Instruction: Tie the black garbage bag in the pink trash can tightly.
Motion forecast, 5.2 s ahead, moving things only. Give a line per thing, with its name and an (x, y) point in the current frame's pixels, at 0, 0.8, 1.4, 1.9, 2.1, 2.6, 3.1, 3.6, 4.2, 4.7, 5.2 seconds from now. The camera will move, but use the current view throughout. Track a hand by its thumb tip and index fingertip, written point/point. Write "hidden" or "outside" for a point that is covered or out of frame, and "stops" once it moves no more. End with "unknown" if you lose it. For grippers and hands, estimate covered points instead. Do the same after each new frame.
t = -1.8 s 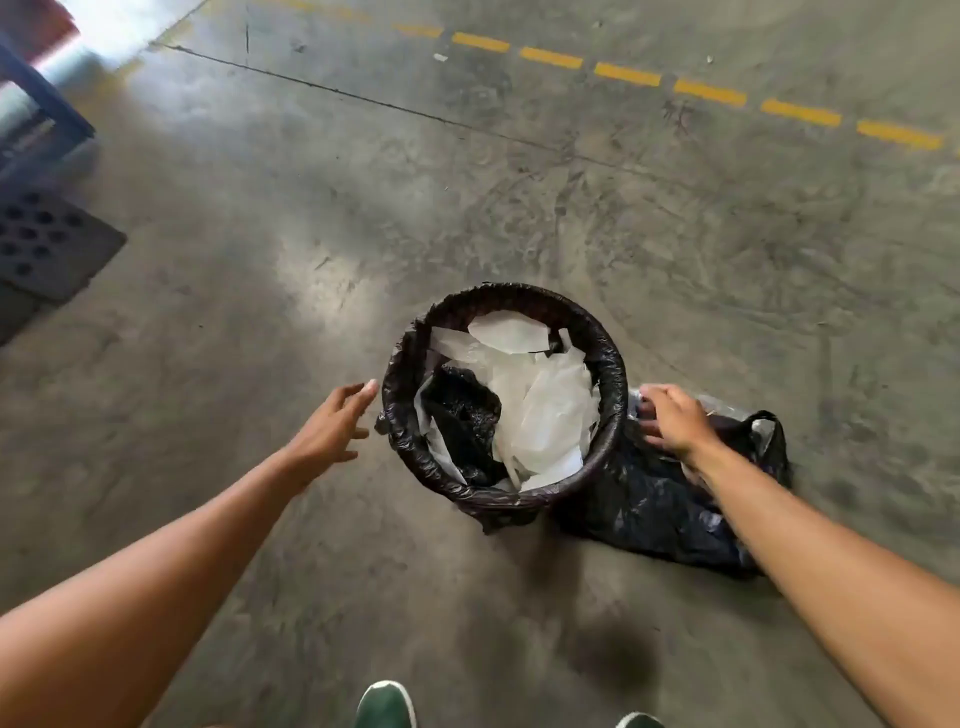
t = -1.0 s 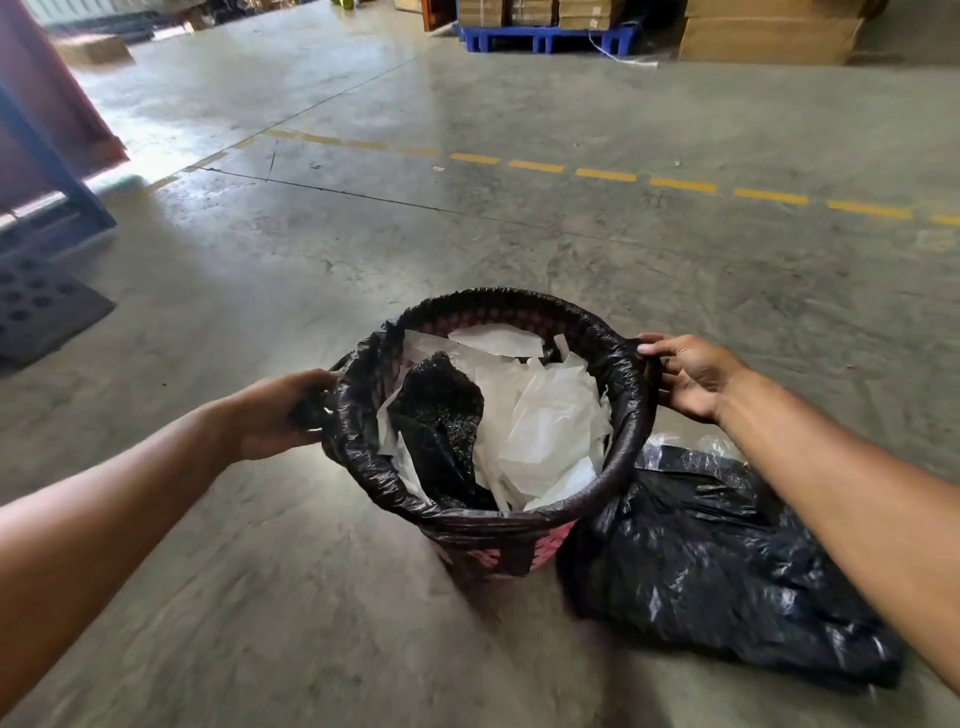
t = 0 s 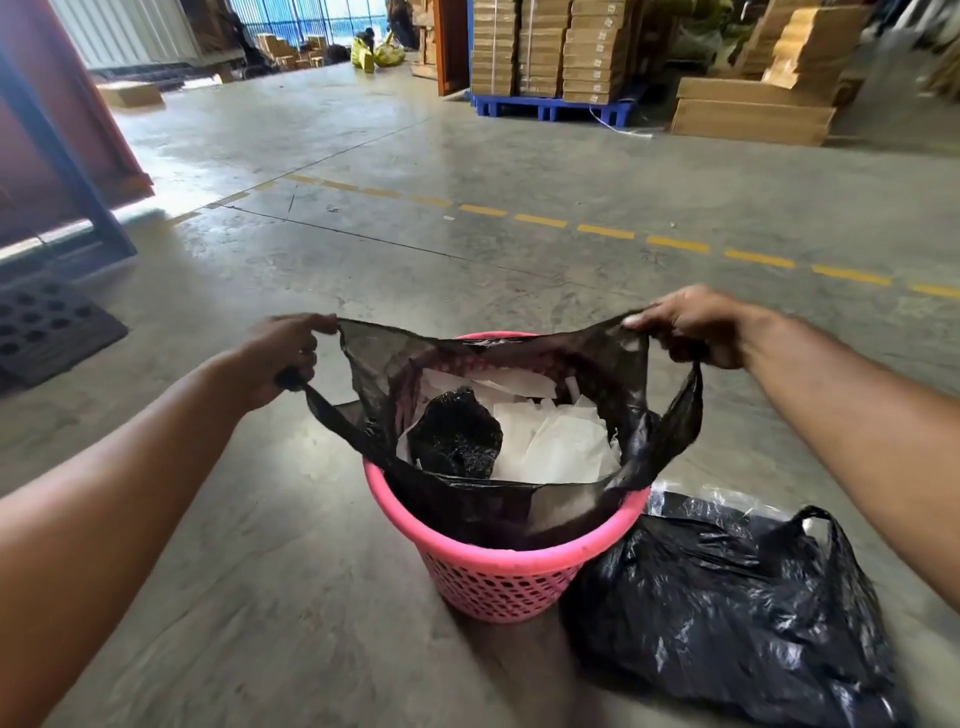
filled black garbage bag: (502, 443) (514, 460) (511, 490) (508, 478) (509, 471) (494, 480) (513, 490) (510, 474) (505, 472) (511, 476) (515, 484)
left hand: (336, 323)/(334, 333) (373, 275)/(381, 276) (557, 421)/(562, 417) (535, 356)/(554, 381) (524, 355)/(562, 375) (514, 345)/(530, 375) (529, 409)/(530, 404) (484, 403)/(465, 428) (450, 435)/(426, 460) (483, 361)/(474, 384) (552, 399)/(550, 416)
right hand: (628, 334)/(628, 338) (703, 309)/(692, 315) (520, 382)/(532, 371) (578, 371)/(555, 345) (571, 347)/(565, 341) (523, 450)/(521, 454) (534, 372)/(483, 352) (558, 400)/(571, 400) (574, 438)/(599, 438) (570, 413)/(575, 415) (555, 358)/(539, 337)

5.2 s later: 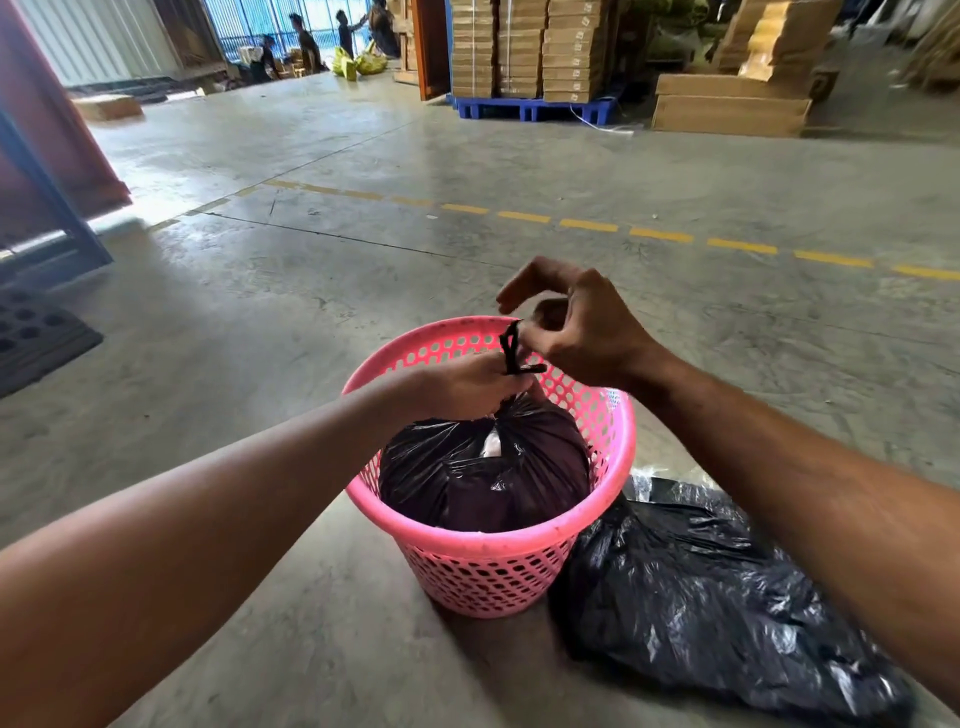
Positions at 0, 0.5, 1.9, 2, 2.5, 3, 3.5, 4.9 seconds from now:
filled black garbage bag: (487, 465) (484, 461) (472, 472) (471, 476) (471, 478) (470, 479) (475, 474) (479, 462)
left hand: (525, 377)/(525, 396) (475, 366)/(496, 395) (462, 349)/(484, 371) (456, 355)/(478, 376) (443, 354)/(469, 374) (485, 364)/(484, 396) (473, 390)/(478, 409) (467, 423)/(463, 417)
right hand: (522, 330)/(505, 309) (545, 354)/(553, 352) (491, 418)/(504, 416) (491, 418)/(501, 420) (482, 436)/(476, 419) (483, 448)/(480, 398) (502, 385)/(505, 365) (599, 410)/(608, 400)

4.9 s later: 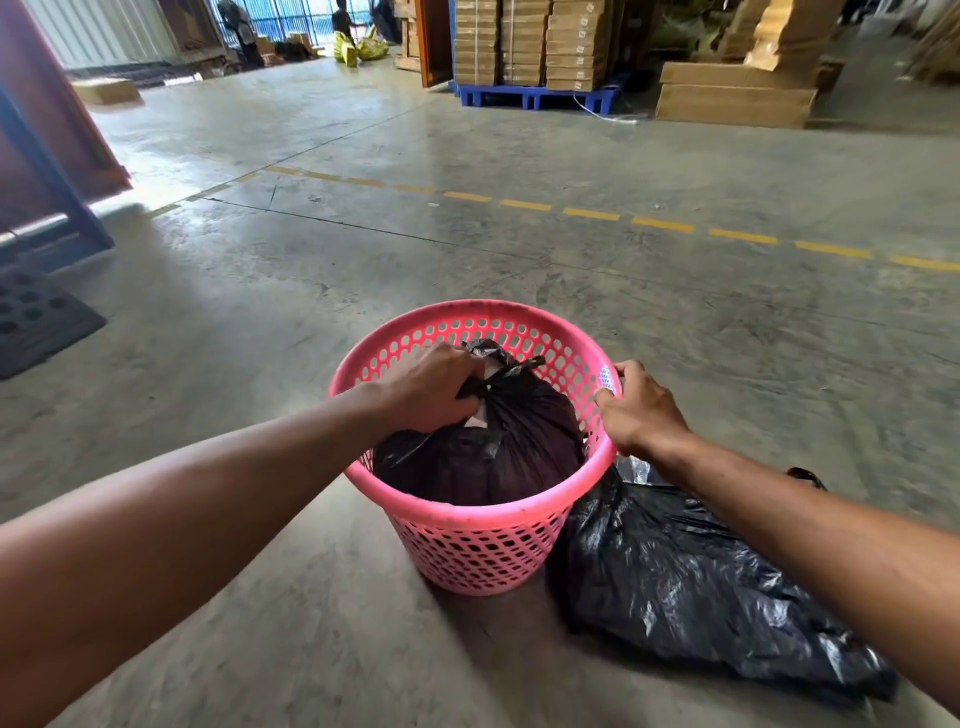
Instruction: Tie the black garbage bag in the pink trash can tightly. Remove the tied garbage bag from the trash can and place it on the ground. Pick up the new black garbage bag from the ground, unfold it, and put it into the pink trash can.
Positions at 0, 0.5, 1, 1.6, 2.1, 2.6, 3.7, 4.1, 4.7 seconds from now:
filled black garbage bag: (483, 435) (454, 358) (225, 149) (273, 436) (293, 514) stops
new black garbage bag: (708, 585) (708, 585) (708, 585) (708, 585) (708, 585) (708, 585) (739, 601) (764, 596) (855, 592)
left hand: (471, 399)/(467, 394) (431, 210)/(425, 205) outside (244, 362)/(238, 357) (298, 269)/(281, 269) (760, 490)/(730, 480) (663, 581)/(631, 559) (678, 559)/(664, 550) (773, 545)/(792, 527)
right hand: (601, 388)/(609, 379) (588, 377)/(604, 395) (599, 387)/(601, 386) (602, 388)/(601, 388) (597, 358)/(607, 380) (795, 400)/(804, 409) (858, 642)/(892, 654) (891, 628)/(900, 633) (934, 582)/(914, 556)

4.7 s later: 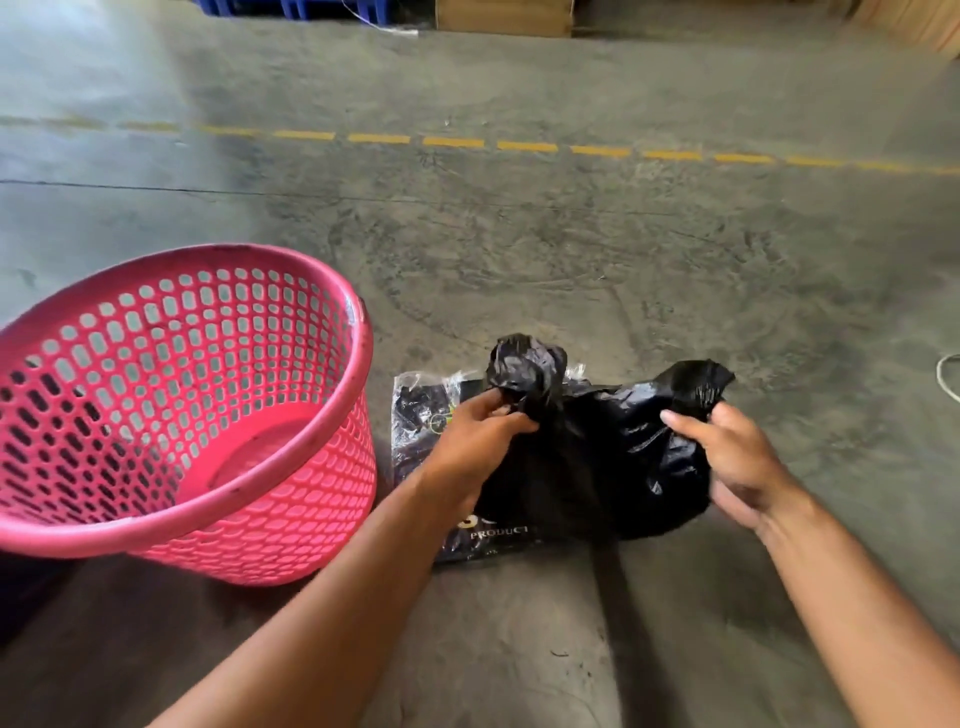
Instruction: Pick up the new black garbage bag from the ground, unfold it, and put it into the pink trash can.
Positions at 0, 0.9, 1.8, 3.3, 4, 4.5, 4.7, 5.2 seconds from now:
new black garbage bag: (600, 450) (123, 68) (171, 383) (114, 433) (145, 420) (170, 463) (197, 446) (216, 431)
left hand: (536, 432)/(545, 411) outside (6, 340)/(25, 280) outside outside outside outside outside
right hand: (659, 419)/(647, 403) outside (261, 332)/(236, 312) (257, 281)/(299, 233) (397, 363)/(368, 320) (417, 451)/(380, 332) (397, 428)/(379, 333) (416, 241)/(433, 264)

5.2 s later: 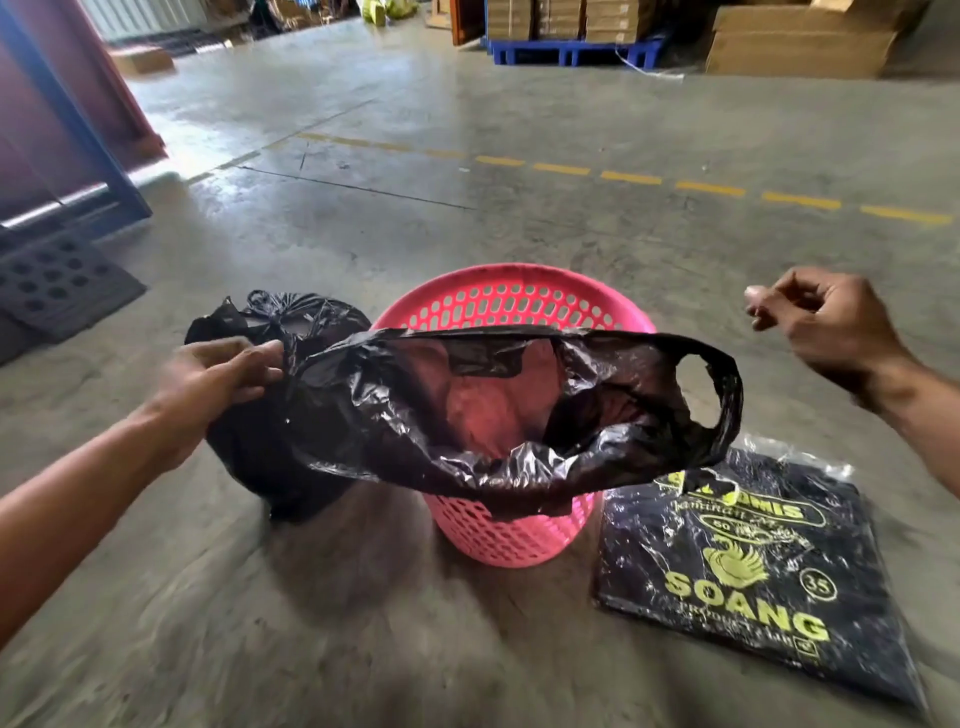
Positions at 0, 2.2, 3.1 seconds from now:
new black garbage bag: (510, 417) (518, 398) (514, 391)
left hand: (285, 344)/(283, 369) (431, 273)/(437, 291) (377, 324)/(405, 359)
right hand: (744, 295)/(751, 320) (595, 302)/(593, 308) (648, 342)/(629, 363)

